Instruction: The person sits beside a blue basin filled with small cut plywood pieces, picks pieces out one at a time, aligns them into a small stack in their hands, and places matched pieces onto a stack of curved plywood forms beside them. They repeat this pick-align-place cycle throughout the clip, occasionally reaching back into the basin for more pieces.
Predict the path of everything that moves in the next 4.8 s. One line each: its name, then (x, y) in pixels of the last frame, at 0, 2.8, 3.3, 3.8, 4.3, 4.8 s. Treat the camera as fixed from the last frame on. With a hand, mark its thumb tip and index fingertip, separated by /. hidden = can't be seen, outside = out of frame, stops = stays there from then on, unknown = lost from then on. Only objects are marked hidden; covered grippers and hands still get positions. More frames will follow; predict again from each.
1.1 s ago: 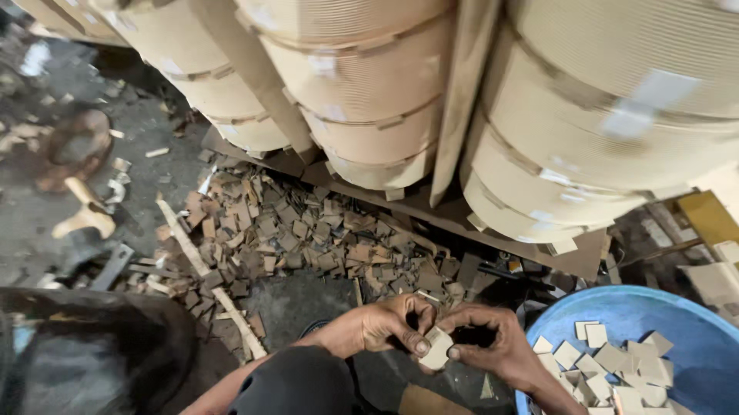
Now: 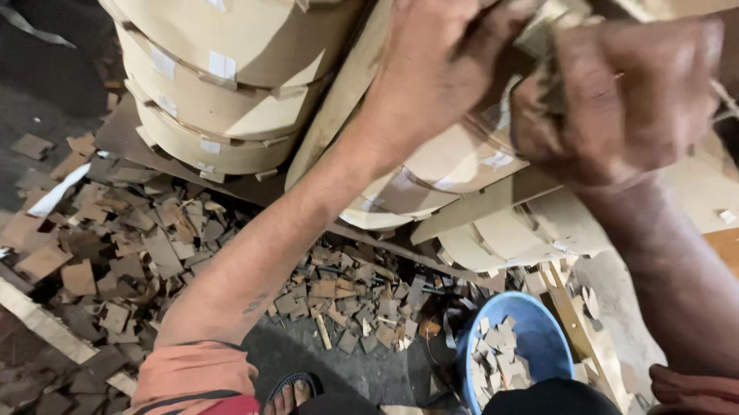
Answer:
right hand: (561, 64)/(564, 28) (566, 96)/(574, 73) (509, 318)/(506, 301) (445, 408)/(451, 393) (690, 151)/(707, 122) unknown

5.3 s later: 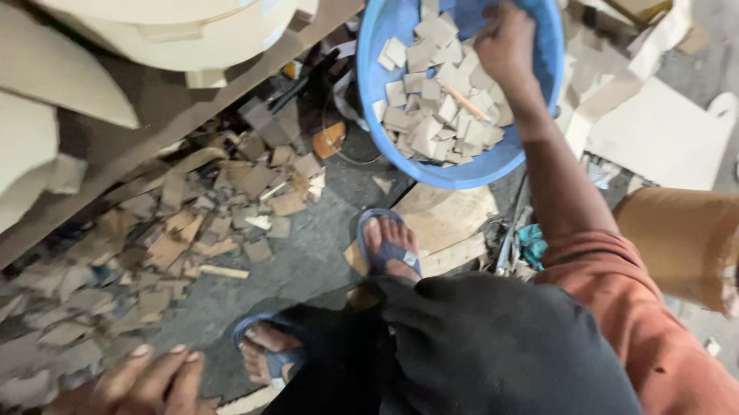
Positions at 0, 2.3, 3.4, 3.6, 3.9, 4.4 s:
bunch of small plywood squares: hidden (395, 54) (267, 202) (242, 221) (232, 242) (231, 257)
left hand: (200, 390)/(196, 365) (310, 237)/(317, 246) (247, 242)/(264, 219) (247, 236)/(238, 214) (230, 256)/(217, 239) (241, 267)/(222, 253)
right hand: (437, 23)/outside (374, 41)/(364, 12) (266, 204)/(264, 184) (248, 210)/(240, 189) (248, 225)/(242, 200) (245, 243)/(232, 217)

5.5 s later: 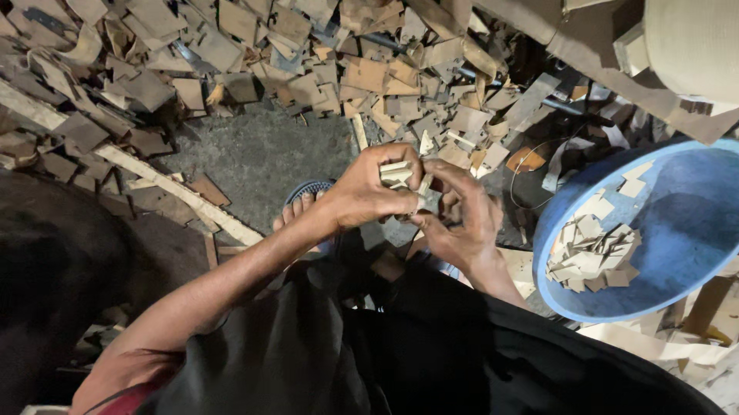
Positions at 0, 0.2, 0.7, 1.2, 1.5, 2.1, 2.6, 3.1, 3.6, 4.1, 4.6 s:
bunch of small plywood squares: (406, 180) (401, 171) (414, 174) (427, 183) (404, 179) (407, 186) (422, 191) (434, 201) (445, 213) (464, 214) (476, 221)
left hand: (422, 204)/(415, 187) (408, 172)/(421, 163) (418, 190)/(439, 139) (414, 185)/(426, 162) (417, 188)/(416, 171) (413, 193)/(407, 184) (418, 162)/(426, 159) (441, 217)/(440, 157) (446, 227)/(446, 178) (459, 216)/(463, 168) (477, 227)/(477, 168)
right hand: (414, 203)/(439, 178) (419, 201)/(448, 166) (415, 206)/(434, 163) (428, 199)/(452, 161) (414, 204)/(432, 165) (409, 208)/(427, 168) (426, 212)/(434, 176) (426, 222)/(448, 181) (438, 226)/(459, 193) (450, 230)/(480, 194) (460, 232)/(480, 194)

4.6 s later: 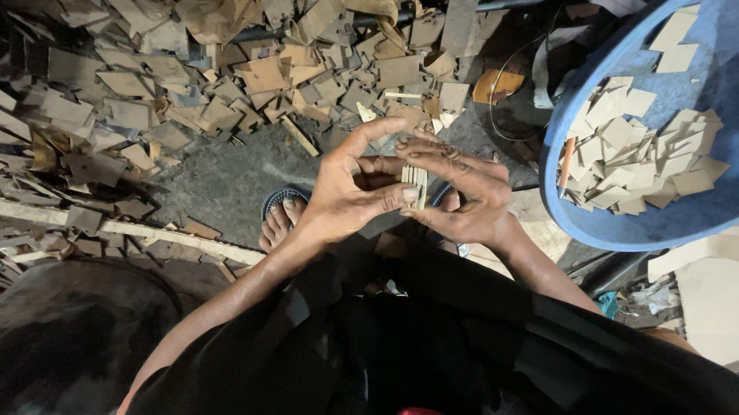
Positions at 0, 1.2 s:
bunch of small plywood squares: (413, 187) (414, 137)
left hand: (412, 196)/(402, 123) (416, 164)/(416, 82)
right hand: (401, 205)/(406, 155) (412, 169)/(419, 114)

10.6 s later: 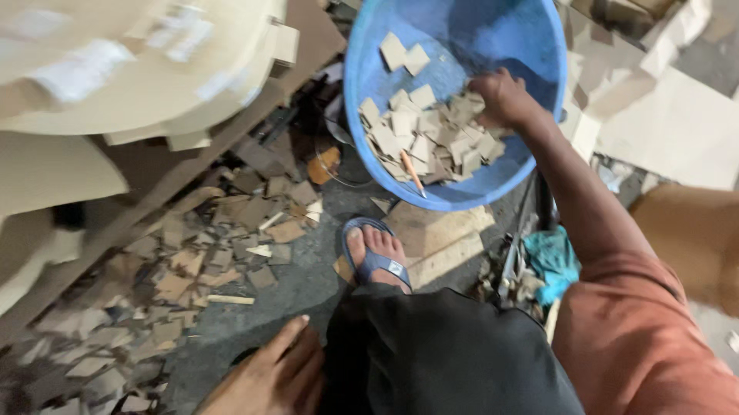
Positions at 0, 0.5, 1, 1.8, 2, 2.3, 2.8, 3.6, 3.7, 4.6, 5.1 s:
bunch of small plywood squares: (468, 106) hidden hidden (203, 306) (202, 307) (195, 298) (188, 307) (215, 305) (216, 313) (198, 336) (193, 331)
left hand: (303, 393)/(306, 371) (318, 316)/(315, 298) (308, 286)/(310, 255) (138, 295)/(167, 286) (140, 299)/(169, 289) (135, 325)/(171, 283) (137, 341)/(135, 314) (215, 310)/(221, 305) (211, 313)/(222, 305) (158, 343)/(190, 314) (165, 344)/(166, 312)
right hand: (468, 117)/(451, 74) (416, 110)/(405, 77) (310, 156)/(296, 122) (191, 288)/(160, 285) (192, 291)/(166, 292) (180, 283)/(174, 272) (192, 268)/(180, 253) (214, 288)/(205, 273) (212, 297)/(204, 285) (211, 331)/(196, 305) (235, 330)/(197, 332)

